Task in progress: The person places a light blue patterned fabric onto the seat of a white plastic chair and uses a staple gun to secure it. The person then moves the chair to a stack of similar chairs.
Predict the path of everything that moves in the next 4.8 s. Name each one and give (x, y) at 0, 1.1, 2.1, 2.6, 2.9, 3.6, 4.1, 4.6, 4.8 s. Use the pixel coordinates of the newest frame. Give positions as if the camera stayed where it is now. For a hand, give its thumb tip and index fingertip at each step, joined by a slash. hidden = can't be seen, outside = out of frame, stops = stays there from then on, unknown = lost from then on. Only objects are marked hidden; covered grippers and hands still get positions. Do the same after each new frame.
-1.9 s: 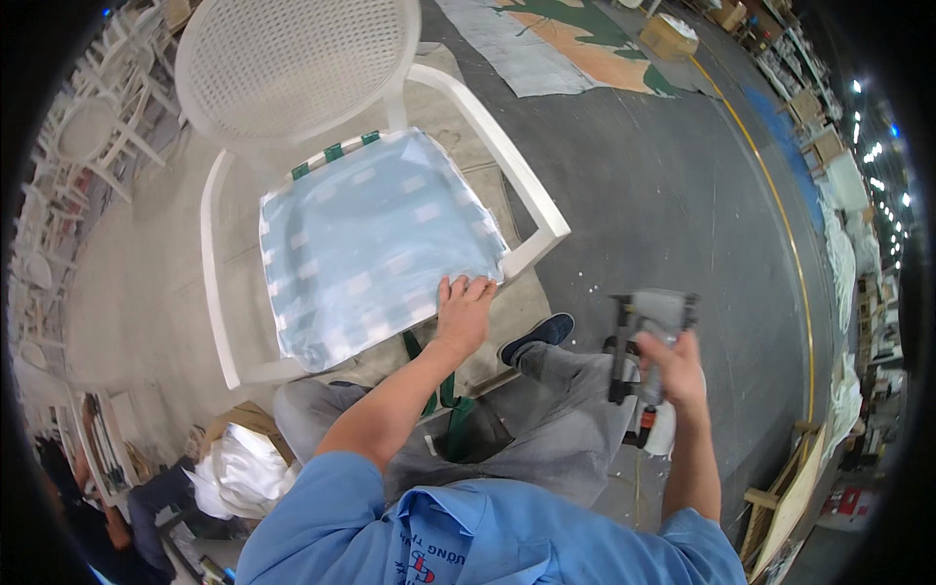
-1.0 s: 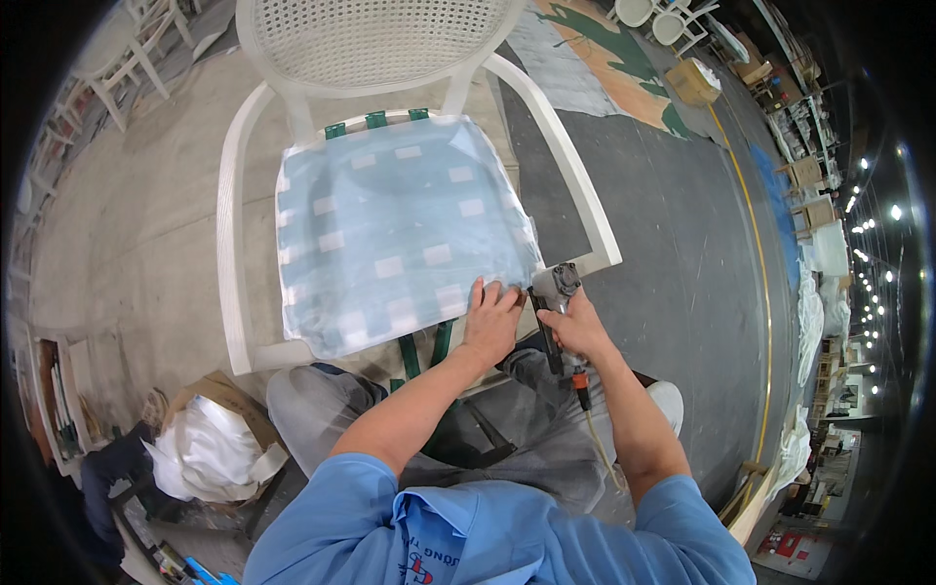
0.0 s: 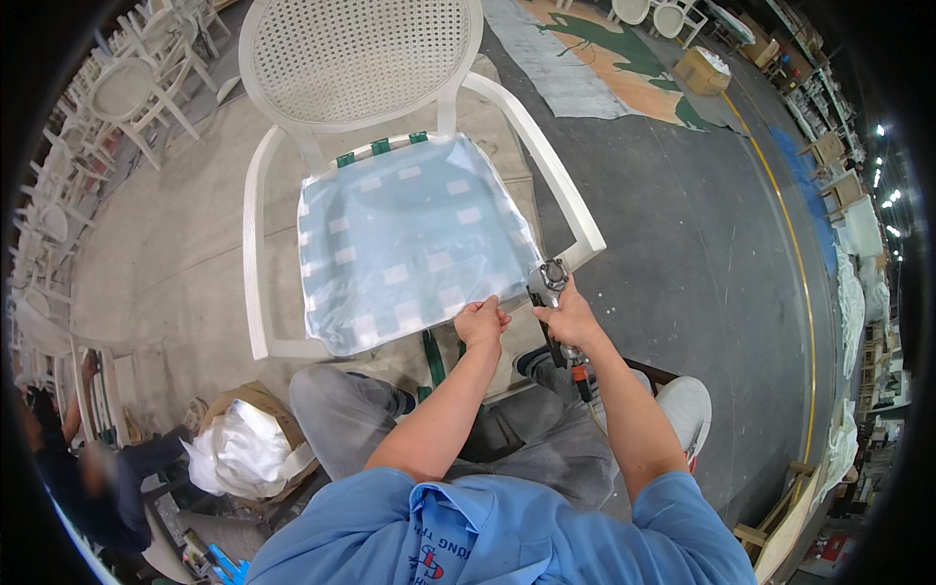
gray pneumatic staple gun: (556, 301) (545, 308) (542, 305) (539, 304) (535, 307) (538, 307) (526, 312) (528, 311) (510, 315)
left hand: (496, 294)/(493, 302) (492, 298)/(493, 305) (498, 295)/(499, 302) (499, 298)/(502, 307) (501, 300)/(503, 304) (482, 296)/(486, 307) (482, 302)/(484, 310) (462, 301)/(467, 312) (463, 303)/(464, 309)
right hand: (536, 310)/(560, 274) (525, 320)/(547, 283) (525, 314)/(536, 289) (521, 315)/(527, 293) (519, 316)/(530, 291) (518, 313)/(526, 292) (506, 323)/(514, 299) (508, 316)/(518, 294) (489, 325)/(500, 303)

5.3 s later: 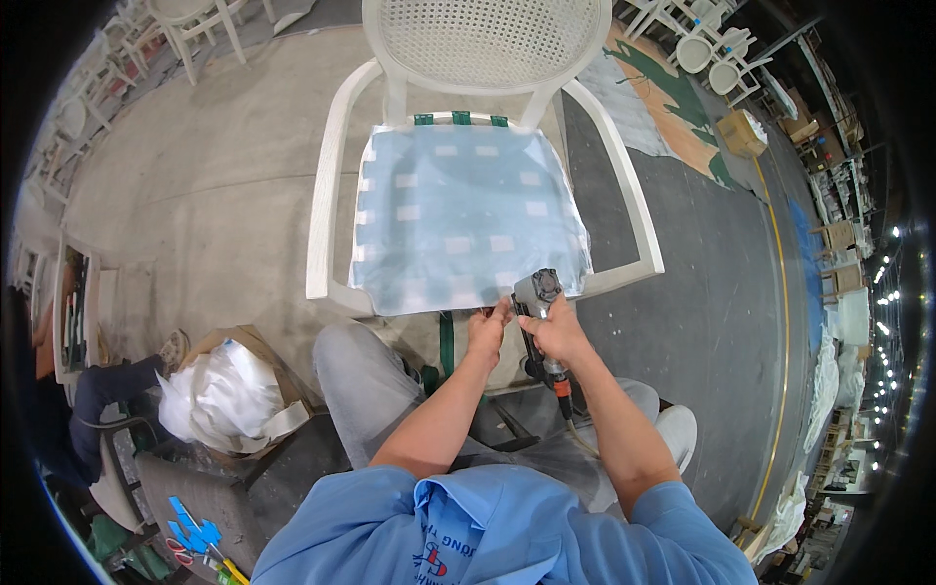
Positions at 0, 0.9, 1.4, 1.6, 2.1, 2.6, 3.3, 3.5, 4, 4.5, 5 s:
gray pneumatic staple gun: (541, 313) (526, 315) (576, 334) (654, 364) (572, 282) (578, 321) (533, 322) (530, 322) (513, 323) (501, 324) (520, 325)
left hand: (507, 296)/(504, 297) (475, 295)/(477, 304) (471, 293)/(470, 298) (470, 293)/(468, 301) (459, 293)/(456, 308) (491, 336)/(484, 309) (461, 335)/(473, 290) (460, 336)/(473, 290) (443, 334)/(452, 285) (442, 330)/(451, 283) (444, 339)/(450, 288)
right hand: (522, 318)/(537, 290) (503, 317)/(514, 297) (565, 330)/(571, 314) (642, 353)/(643, 346) (561, 276)/(565, 268) (566, 318)/(571, 307) (515, 321)/(526, 309) (511, 324)/(525, 305) (495, 321)/(505, 308) (482, 322)/(493, 309) (499, 324)/(508, 312)

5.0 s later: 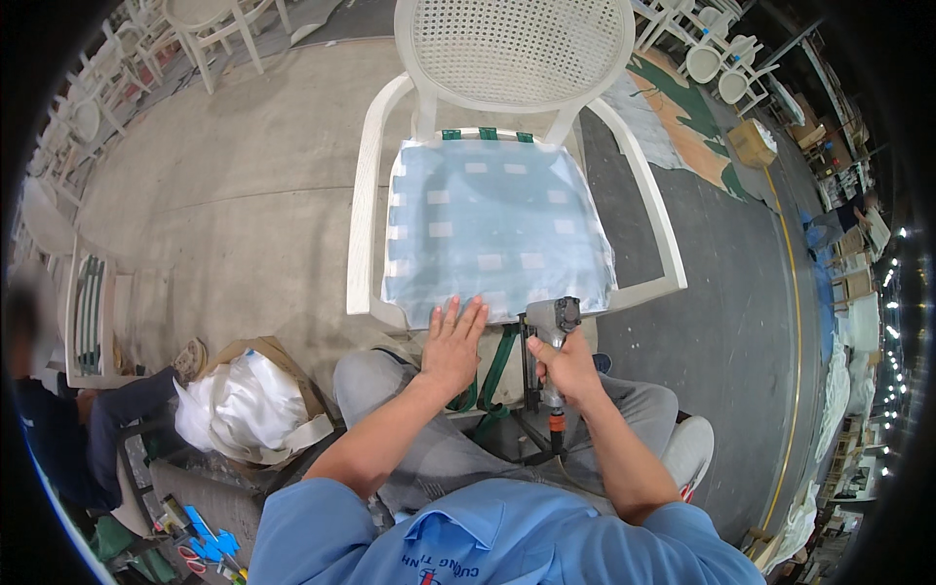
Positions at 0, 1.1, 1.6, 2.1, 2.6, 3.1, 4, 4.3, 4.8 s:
gray pneumatic staple gun: (551, 341) (521, 342) (511, 339) (500, 338) (486, 339) (477, 340) (456, 338) (442, 340) (431, 332)
left hand: (474, 354)/(480, 304) (454, 349)/(456, 300) (465, 319)/(457, 335) (448, 312)/(450, 322) (450, 311)/(452, 321) (429, 309)/(438, 320) (425, 328)/(430, 324) (423, 332)/(427, 324) (411, 326)/(420, 321)
right hand: (531, 340)/(539, 328) (499, 339)/(513, 325) (491, 339)/(499, 327) (481, 339)/(492, 325) (468, 342)/(481, 325) (459, 344)/(470, 328) (438, 337)/(446, 323) (427, 340)/(437, 325) (409, 345)/(440, 304)

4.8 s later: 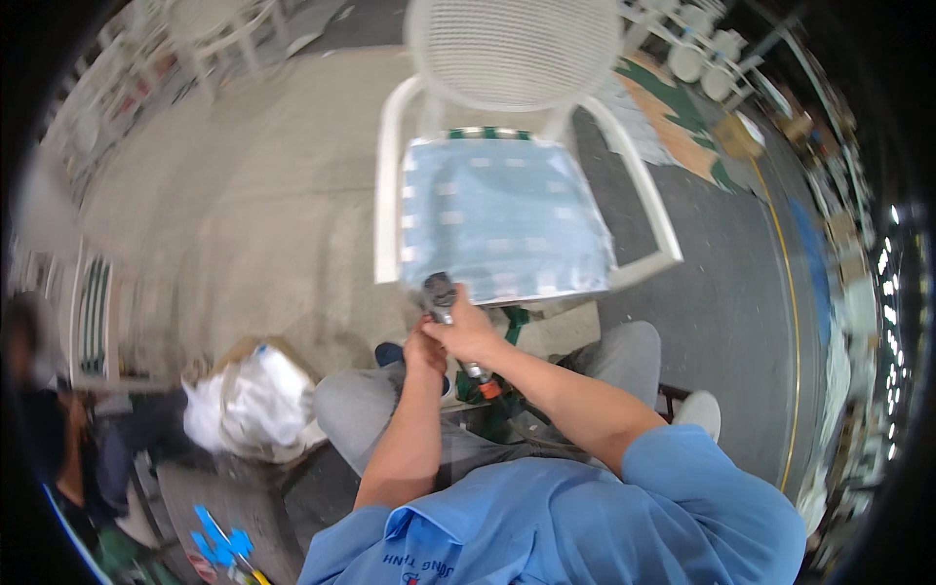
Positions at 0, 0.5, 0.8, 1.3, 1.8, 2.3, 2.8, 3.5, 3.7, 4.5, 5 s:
white armchair with light blue fabric seat: (497, 187) (506, 184) (499, 175) (460, 186) (465, 188) (458, 210) (447, 214) (480, 195) (521, 185) (575, 207) (577, 229)
gray pneumatic staple gun: (448, 313) (610, 366) (699, 393) (711, 391) (688, 452) (682, 446) (690, 436) stops
left hand: (424, 313)/(432, 309) (441, 281)/(446, 286) (409, 264)/(421, 268) (326, 259)/(343, 255) (395, 293)/(404, 300) (408, 304)/(415, 312) (359, 297)/(375, 295) (356, 283)/(374, 277) (352, 203)/(371, 213) (438, 191)/(427, 202) (437, 289)/(444, 294)
right hand: (427, 325)/(455, 287) (589, 373)/(596, 345) (685, 381)/(691, 372) (712, 375)/(711, 374) (704, 430)/(695, 425) (695, 432)/(689, 435) (734, 286)/(732, 286) (695, 71)/(675, 72) (765, 167)/(752, 163) (760, 304)/(753, 285) (767, 253)/(756, 238)

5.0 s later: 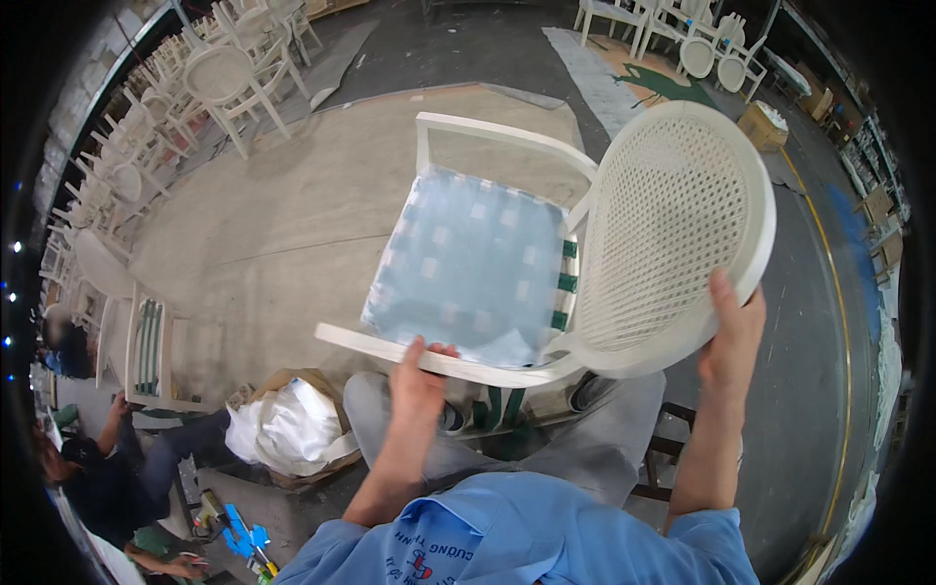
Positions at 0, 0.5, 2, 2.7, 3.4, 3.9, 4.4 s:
white armchair with light blue fabric seat: (512, 278) (495, 292) (506, 274) (506, 274) (500, 267) (545, 271) (629, 193)
left hand: (411, 338)/(421, 341) (374, 331)/(377, 329) (390, 324)/(357, 292) (478, 360)/(480, 334) (326, 284)/(306, 285) (337, 258)/(347, 262) (467, 144)/(471, 143)
right hand: (716, 274)/(718, 253) (631, 336)/(617, 338) (611, 354)/(613, 346) (588, 376)/(600, 358) (698, 218)/(677, 169) (779, 234)/(764, 187) (823, 266)/(817, 243)

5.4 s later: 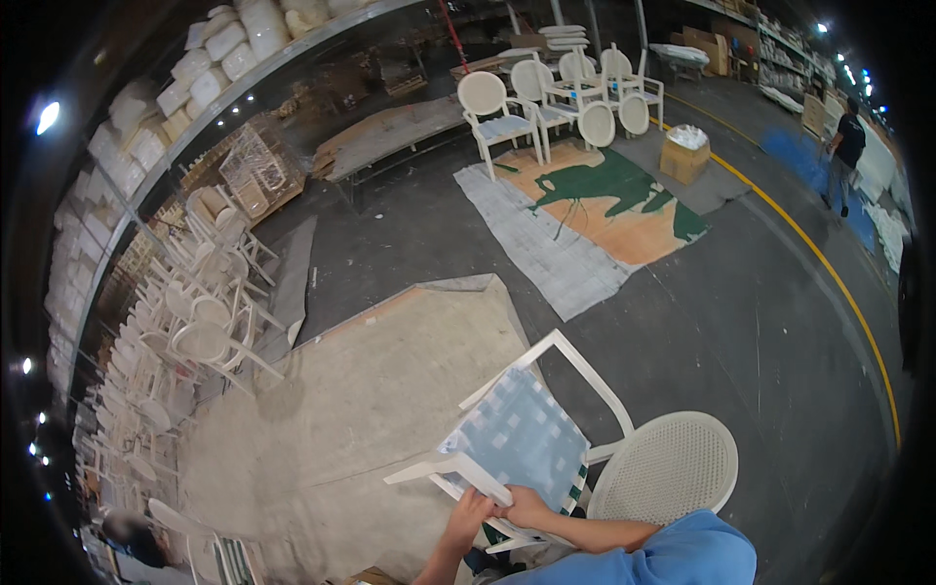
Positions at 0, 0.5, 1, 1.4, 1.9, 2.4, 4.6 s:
white armchair with light blue fabric seat: (548, 453) (551, 431) (571, 388) (565, 302) (619, 196) (634, 154) (612, 87)
left hand: (489, 502)/(482, 488) (471, 562)/(457, 549) (483, 443)/(485, 436) (433, 410)/(470, 414) (475, 174)/(492, 182) (564, 103)/(566, 111) (580, 31)/(579, 32)
right hand: (488, 510)/(497, 490) (544, 402)/(549, 395) (570, 343)/(573, 333) (597, 262)/(606, 258) (736, 231)/(735, 236) (734, 223)/(737, 228) (693, 164)/(694, 169)

